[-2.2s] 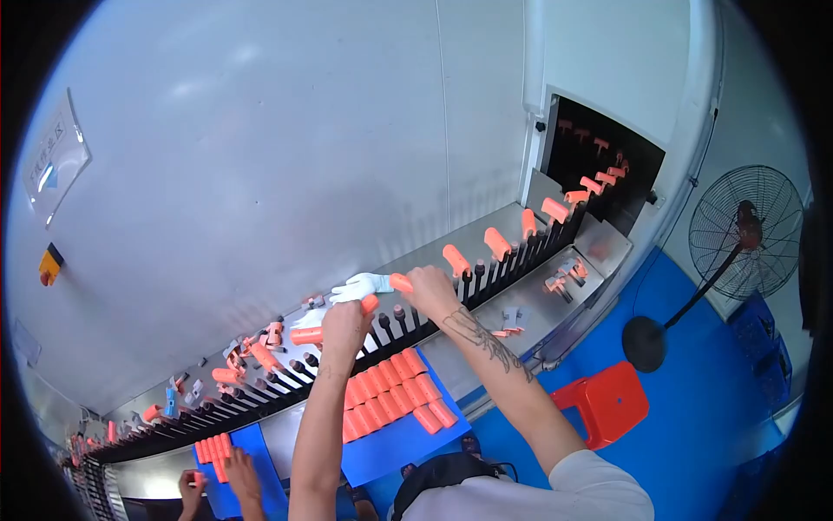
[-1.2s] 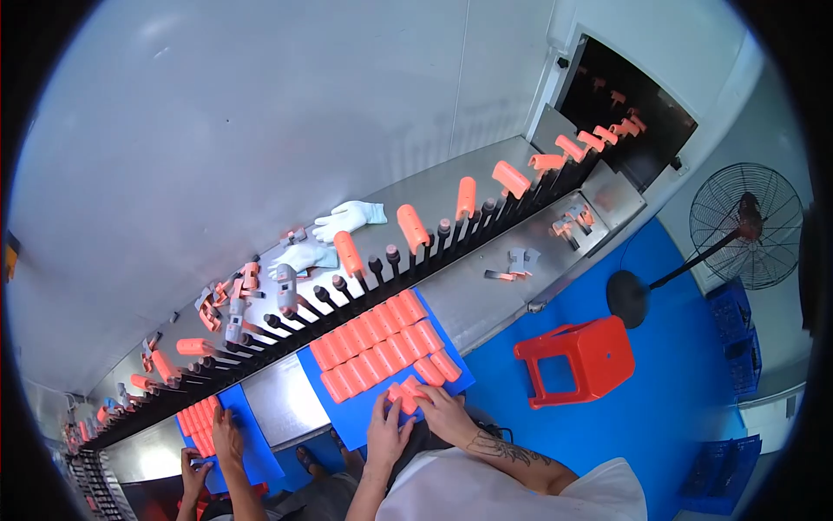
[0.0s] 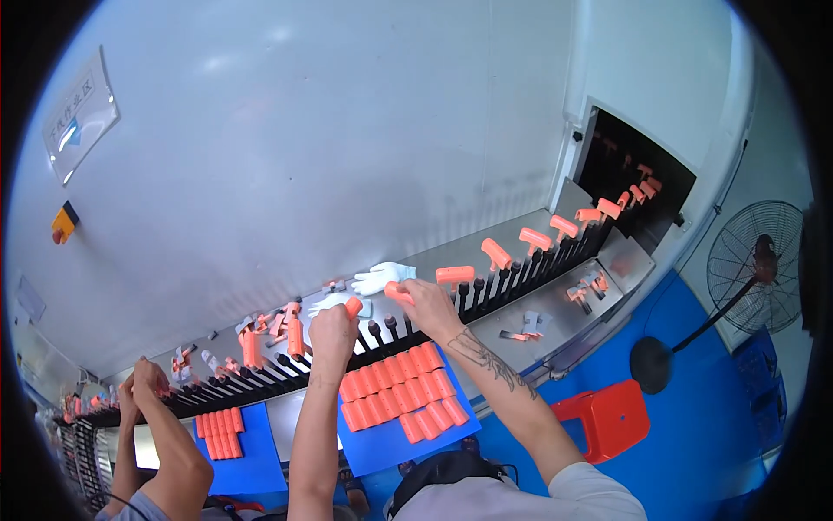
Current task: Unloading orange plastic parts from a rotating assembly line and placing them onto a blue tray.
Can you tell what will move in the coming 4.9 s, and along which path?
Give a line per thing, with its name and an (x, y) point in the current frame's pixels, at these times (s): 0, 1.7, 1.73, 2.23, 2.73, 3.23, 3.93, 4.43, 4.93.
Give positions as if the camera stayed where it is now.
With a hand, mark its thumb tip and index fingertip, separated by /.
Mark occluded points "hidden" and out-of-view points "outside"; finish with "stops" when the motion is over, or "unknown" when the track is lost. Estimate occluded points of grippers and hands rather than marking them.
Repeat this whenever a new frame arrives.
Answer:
orange plastic shell: (351, 307) (385, 436) stops
orange plastic shell: (400, 292) (399, 433) stops
orange plastic shell: hidden (367, 303) (367, 303) (341, 302) (333, 426) (343, 441) (354, 444) stops
orange plastic shell: hidden (416, 284) (416, 284) (408, 274) (359, 443) (357, 435) (368, 438) stops
orange plastic shell: hidden hidden hidden hidden hidden hidden (316, 319) (315, 322) (315, 395)
orange plastic shell: hidden hidden hidden hidden hidden hidden (368, 299) (362, 311) (335, 440)
left hand: (354, 321)/(342, 321) (404, 364)/(411, 342) (402, 351)/(412, 326) (344, 315)/(336, 319) (326, 432)/(329, 419) (337, 446)/(339, 432) (348, 350)/(354, 332) (320, 336)/(308, 330) (311, 405)/(316, 392)
right hand: (398, 302)/(402, 293) (468, 307)/(471, 291) (467, 299)/(473, 280) (413, 290)/(418, 285) (368, 451)/(361, 444) (356, 448)/(351, 438) (436, 315)/(434, 295) (372, 314)/(373, 307) (344, 449)/(338, 432)

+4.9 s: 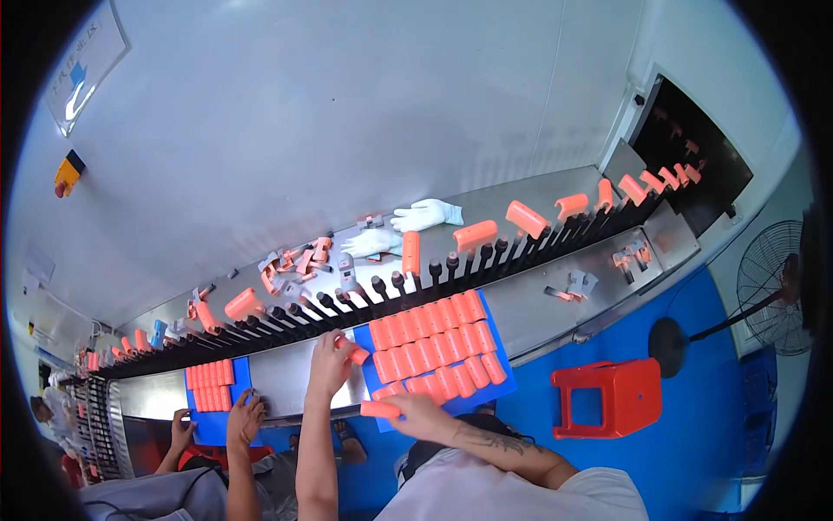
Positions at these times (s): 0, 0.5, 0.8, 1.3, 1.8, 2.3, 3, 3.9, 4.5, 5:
blue tray: (435, 361) (435, 361) (435, 361) (433, 361) (436, 361) (480, 383) outside outside outside outside
orange plastic shell: (449, 383) (449, 383) (449, 383) (443, 383) (450, 387) (523, 404) outside hidden hidden hidden
orange plastic shell: (463, 380) (463, 380) (463, 380) (458, 381) (466, 385) (534, 395) outside hidden hidden hidden
orange plastic shell: (419, 389) (419, 389) (419, 389) (414, 393) (420, 397) (501, 425) outside hidden hidden hidden
orange plastic shell: (435, 388) (435, 388) (435, 388) (428, 389) (436, 394) (512, 416) outside hidden hidden hidden
orange plastic shell: (383, 396) (379, 397) (377, 398) (374, 400) (385, 411) (486, 453) outside hidden hidden hidden
orange plastic shell: (398, 391) (395, 392) (393, 393) (390, 395) (401, 404) (495, 441) outside hidden hidden hidden
orange plastic shell: (351, 350) (356, 341) (356, 341) (352, 340) (363, 347) (437, 402) outside hidden hidden hidden
orange plastic shell: (380, 409) (353, 385) (349, 375) (357, 367) (372, 379) (456, 429) outside hidden hidden hidden
left hand: (349, 363)/(355, 349) (324, 358)/(319, 346) (349, 371)/(340, 364) (355, 364)/(345, 358) (363, 415)/(360, 407) (481, 460)/(466, 451) outside unknown
right hand: (388, 418)/(381, 397) (361, 402)/(356, 390) (355, 396)/(351, 387) (450, 382)/(456, 375) (509, 372)/(506, 369) (577, 366)/(569, 367) outside outside unknown

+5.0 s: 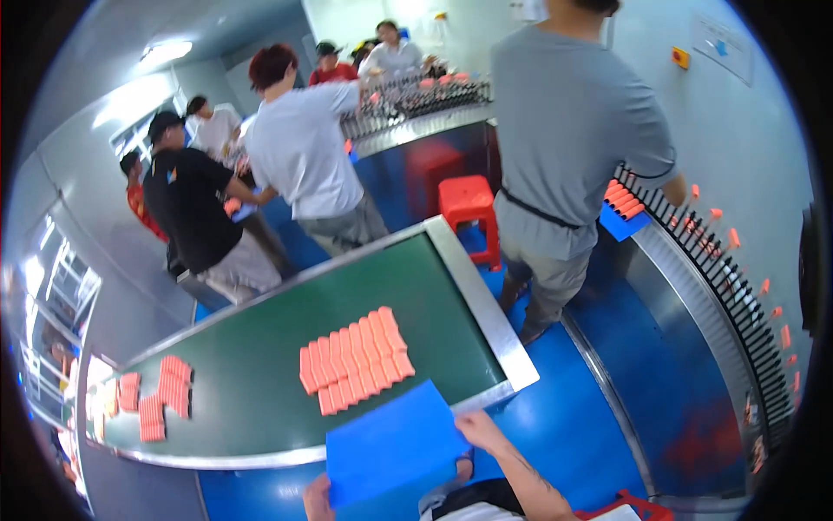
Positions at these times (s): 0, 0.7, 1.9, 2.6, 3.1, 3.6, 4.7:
blue tray: (394, 445) (611, 380) (657, 288) stops
orange plastic shell: hidden hidden hidden (721, 222) (697, 198) (686, 276) (699, 282)
orange plastic shell: hidden hidden hidden (737, 247) (716, 222) (699, 289) (703, 289)
left hand: (326, 478)/(328, 471) (622, 379)/(618, 366) (656, 225)/(649, 219) (741, 208)/(738, 206) (711, 183)/(709, 180) (704, 244)/(710, 245) (707, 255)/(705, 242)
right hand: (453, 419)/(453, 424) (680, 413)/(682, 405) (704, 274)/(713, 282) (750, 219)/(753, 223) (730, 199)/(731, 203) (718, 255)/(724, 255) (715, 266)/(724, 269)

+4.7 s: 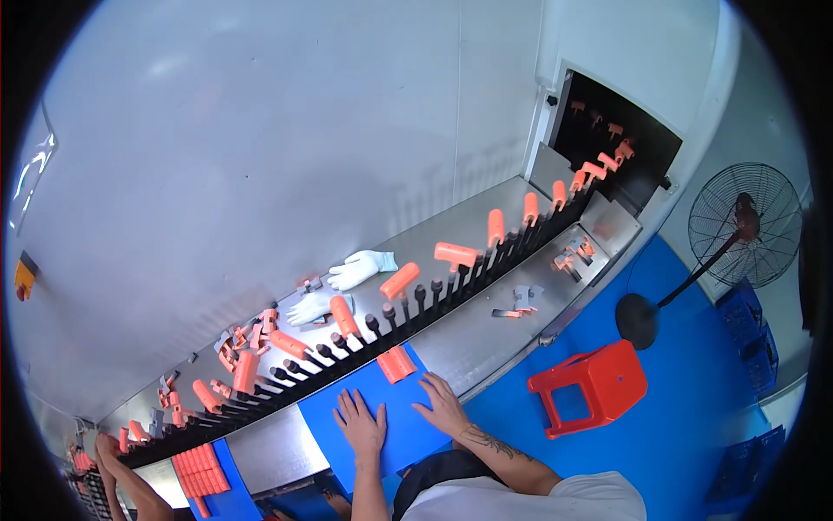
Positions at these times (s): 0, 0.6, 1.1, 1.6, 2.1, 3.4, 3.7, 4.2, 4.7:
orange plastic shell: (400, 280) (333, 322) (309, 413) (373, 408) (364, 382) stops
orange plastic shell: (456, 254) (385, 299) (385, 371) (388, 398) (376, 373) stops
orange plastic shell: hidden hidden hidden hidden hidden (355, 441) (350, 423) (343, 399) (344, 393)
orange plastic shell: hidden hidden hidden hidden hidden (375, 431) (367, 424) (356, 389) (350, 392)
left hand: (383, 406)/(353, 392) (333, 350)/(317, 337) (311, 433)/(298, 418) (376, 427)/(357, 410) (367, 401)/(353, 387) (335, 460)/(338, 447) (343, 453)/(331, 440) (350, 422)/(329, 406) (364, 425)/(348, 414)
right hand: (415, 405)/(421, 381) (383, 324)/(385, 301) (389, 395)/(385, 373) (393, 420)/(386, 409) (386, 394)/(382, 383) (372, 450)/(370, 437) (365, 450)/(361, 437) (357, 421)/(353, 409) (424, 374)/(430, 352)

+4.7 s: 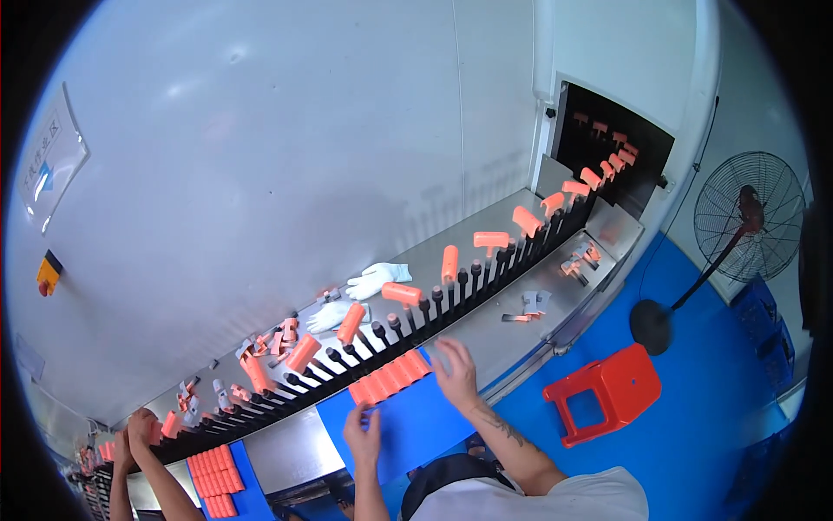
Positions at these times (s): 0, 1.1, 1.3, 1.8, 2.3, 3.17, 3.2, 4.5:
orange plastic shell: hidden (292, 417) (332, 443) (327, 433) (327, 422) (324, 419) (324, 419) hidden
orange plastic shell: hidden (329, 336) (301, 340) (321, 424) (350, 440) (340, 414) (340, 414) hidden
left hand: (376, 412)/(361, 402) (287, 425)/(279, 413) (324, 452)/(318, 436) (306, 439)/(309, 426) (320, 440)/(308, 427) (316, 428)/(303, 419) (318, 429)/(305, 419) (361, 351)/(348, 343)
right hand: (431, 361)/(435, 341) (316, 351)/(326, 345) (290, 354)/(293, 343) (300, 435)/(301, 418) (339, 455)/(334, 444) (334, 437)/(328, 427) (335, 438)/(328, 427) (396, 311)/(405, 292)

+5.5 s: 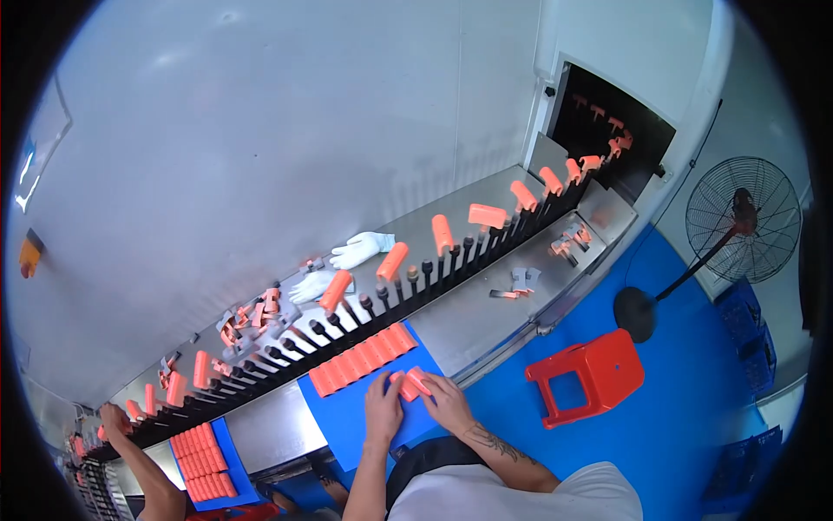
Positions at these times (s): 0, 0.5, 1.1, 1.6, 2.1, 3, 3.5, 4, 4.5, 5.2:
orange plastic shell: (405, 386) (410, 364) stops
orange plastic shell: (420, 382) (423, 360) stops
orange plastic shell: hidden (444, 235) (375, 278) (281, 297) (384, 411) (384, 386) (384, 386) (384, 386) (384, 386) hidden
orange plastic shell: hidden (490, 210) (430, 251) (383, 246) (406, 401) (397, 377) stops
orange plastic shell: hidden hidden hidden hidden hidden (371, 278) (308, 314) (222, 343) (343, 419) (356, 399)
orange plastic shell: hidden hidden hidden hidden hidden (513, 198) (420, 256) (357, 277) (358, 417) (371, 391)
left hand: (400, 398)/(402, 381) (421, 377)/(410, 364) (384, 296)/(376, 294) (286, 322)/(284, 327) (380, 424)/(376, 409) (382, 390)/(377, 371) (325, 325)/(313, 313) (229, 356)/(228, 361) (336, 431)/(336, 414) (359, 417)/(346, 403)
right hand: (423, 395)/(424, 379) (431, 370)/(432, 354) (439, 261)/(443, 252) (374, 281)/(380, 273) (410, 421)/(407, 407) (451, 337)/(451, 322) (423, 266)/(423, 249) (359, 287)/(361, 281) (370, 434)/(359, 424) (382, 396)/(383, 382)

